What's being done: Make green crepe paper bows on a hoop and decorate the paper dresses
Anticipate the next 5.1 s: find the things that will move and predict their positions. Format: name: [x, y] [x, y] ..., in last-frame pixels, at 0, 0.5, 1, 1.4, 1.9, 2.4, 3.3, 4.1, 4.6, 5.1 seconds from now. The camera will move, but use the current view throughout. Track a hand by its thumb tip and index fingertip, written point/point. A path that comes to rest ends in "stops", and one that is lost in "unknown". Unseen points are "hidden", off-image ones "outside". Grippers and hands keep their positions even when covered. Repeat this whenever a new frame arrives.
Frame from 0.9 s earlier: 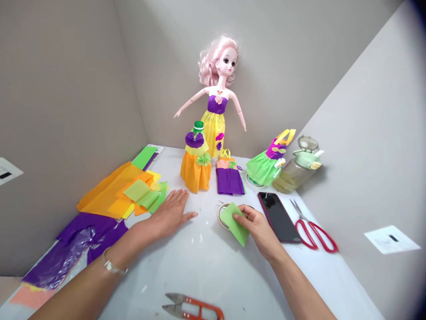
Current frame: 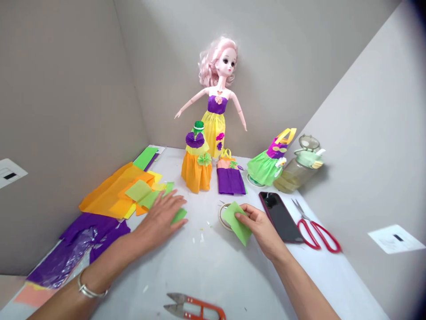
green crepe paper rectangle: [237, 222] [237, 221] [239, 220] [238, 221] [250, 214] [206, 216] [156, 183] [166, 189] stops
green crepe paper rectangle: [178, 215] [138, 195] stops
left hand: [185, 220]/[187, 204] [156, 188]/[154, 191] unknown
right hand: [237, 212]/[234, 214] [235, 213]/[234, 214] [238, 210]/[237, 211] [238, 211]/[236, 212] [249, 206]/[247, 205] [217, 219]/[212, 224] [181, 237]/[176, 237] [197, 235]/[194, 240] [204, 246]/[197, 238] [208, 234]/[203, 235]

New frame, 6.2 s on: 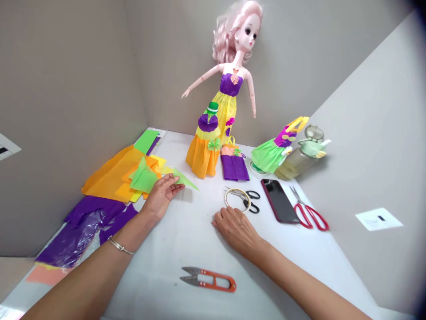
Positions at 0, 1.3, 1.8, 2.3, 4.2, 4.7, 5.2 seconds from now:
green crepe paper rectangle: [183, 180] [188, 183] [188, 181] [189, 184] [192, 188] [204, 206] [208, 203]
left hand: [179, 179]/[174, 179] [182, 182]/[177, 180] [182, 181]/[178, 179] [183, 182]/[178, 181] [187, 186]/[184, 185] [198, 199]/[200, 197] [203, 196]/[204, 198]

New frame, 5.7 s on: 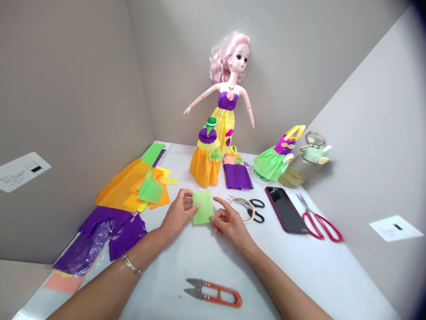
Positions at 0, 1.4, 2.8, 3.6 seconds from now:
left hand: [201, 206]/[196, 198] [202, 218]/[202, 221] [201, 217]/[199, 219] [193, 217]/[208, 221]
right hand: [211, 217]/[213, 198] [216, 220]/[213, 223] [214, 221]/[216, 224] [225, 218]/[217, 218]

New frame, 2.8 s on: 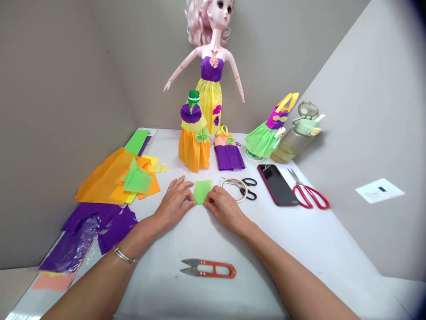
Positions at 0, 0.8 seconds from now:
left hand: [194, 201]/[192, 203] [185, 202]/[200, 205]
right hand: [207, 203]/[208, 206] [218, 199]/[209, 200]

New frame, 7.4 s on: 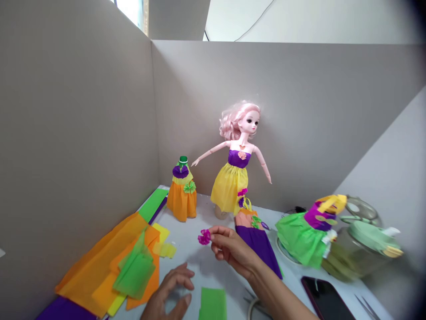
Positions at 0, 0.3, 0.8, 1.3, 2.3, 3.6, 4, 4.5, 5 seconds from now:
magenta and yellow paper flower: [204, 237] [208, 252] [224, 237] [238, 218] [245, 173] stops
right hand: [207, 236]/[207, 237] [215, 251]/[213, 248] [236, 245]/[227, 242] [249, 215]/[244, 210] [249, 169]/[248, 172] [247, 168]/[247, 170] [248, 172]/[248, 174] [251, 173]/[251, 175] [236, 263]/[234, 266]

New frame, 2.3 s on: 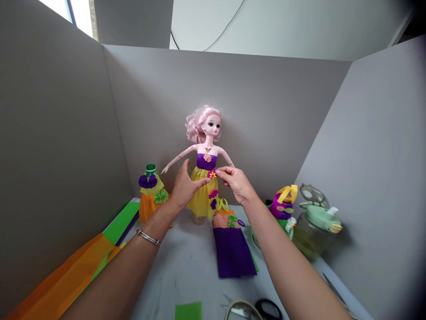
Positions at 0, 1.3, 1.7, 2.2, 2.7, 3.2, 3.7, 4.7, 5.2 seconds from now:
green crepe paper rectangle: [188, 312] [188, 312] [188, 312] [188, 312] [188, 312] outside [186, 303] [181, 290] [179, 292]
left hand: [210, 178]/[191, 159] [207, 172]/[200, 162] [209, 176]/[200, 162] [206, 178]/[197, 163] [187, 269]/[190, 259] outside outside [169, 315]/outside [170, 319]/[176, 314]
right hand: [214, 171]/[215, 173] [214, 170]/[215, 172] [215, 174]/[216, 175] [217, 174]/[218, 176] [207, 270]/[205, 273] [198, 310]/[186, 293] [197, 283]/[193, 268] [194, 312]/outside [190, 311]/[187, 319]

